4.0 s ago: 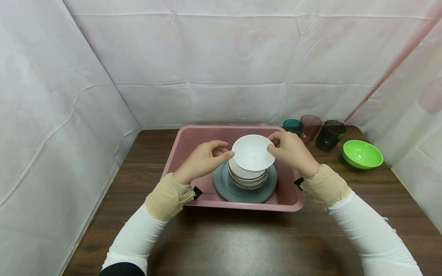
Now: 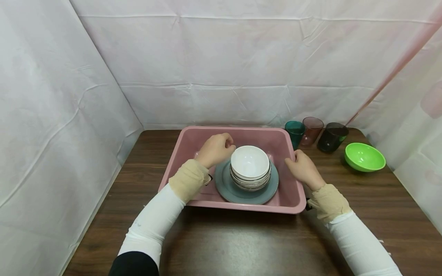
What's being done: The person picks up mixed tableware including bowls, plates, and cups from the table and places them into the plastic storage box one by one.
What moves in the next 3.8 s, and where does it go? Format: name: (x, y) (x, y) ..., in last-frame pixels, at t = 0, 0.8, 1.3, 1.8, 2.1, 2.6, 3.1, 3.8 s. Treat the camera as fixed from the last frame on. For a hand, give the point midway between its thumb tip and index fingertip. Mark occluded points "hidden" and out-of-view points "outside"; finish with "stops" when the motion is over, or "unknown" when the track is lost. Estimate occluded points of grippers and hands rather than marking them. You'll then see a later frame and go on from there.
left hand: (233, 146) (181, 139) (171, 156) (174, 165) stops
right hand: (289, 159) (289, 160) (289, 159) (289, 160) (289, 159) (316, 135) (373, 124) (389, 153)

